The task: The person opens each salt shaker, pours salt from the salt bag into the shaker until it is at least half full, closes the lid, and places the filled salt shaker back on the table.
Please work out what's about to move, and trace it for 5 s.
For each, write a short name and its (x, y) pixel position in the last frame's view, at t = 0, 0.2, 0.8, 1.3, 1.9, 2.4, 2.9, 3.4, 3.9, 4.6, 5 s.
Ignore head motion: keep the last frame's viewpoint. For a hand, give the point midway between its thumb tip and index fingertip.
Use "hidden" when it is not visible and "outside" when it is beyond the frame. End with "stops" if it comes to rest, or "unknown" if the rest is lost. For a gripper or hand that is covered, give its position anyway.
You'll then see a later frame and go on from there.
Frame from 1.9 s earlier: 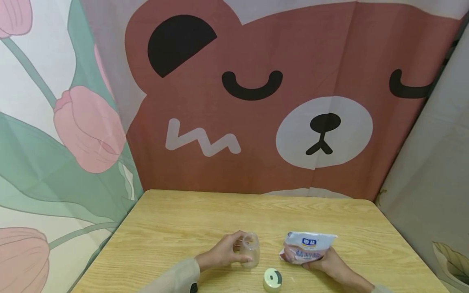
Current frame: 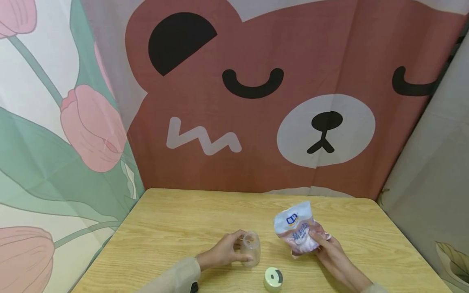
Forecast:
white and pink salt bag: (298, 230) (297, 228) (297, 221) (299, 219) (301, 219) (300, 218) (297, 217) (293, 217) (290, 217) (286, 217) (283, 217)
right hand: (313, 231) (314, 227) (316, 212) (312, 212) (315, 212) (314, 212) (311, 212) (309, 211) (307, 210) (303, 209) (301, 209)

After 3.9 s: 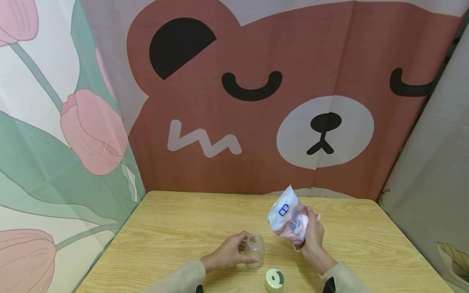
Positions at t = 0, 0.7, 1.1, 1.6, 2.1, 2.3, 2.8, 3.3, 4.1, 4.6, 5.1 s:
white and pink salt bag: (290, 218) (286, 218) (283, 218) (280, 218) (278, 219) (277, 218) stops
right hand: (307, 211) (303, 210) (301, 210) (300, 209) (298, 209) stops

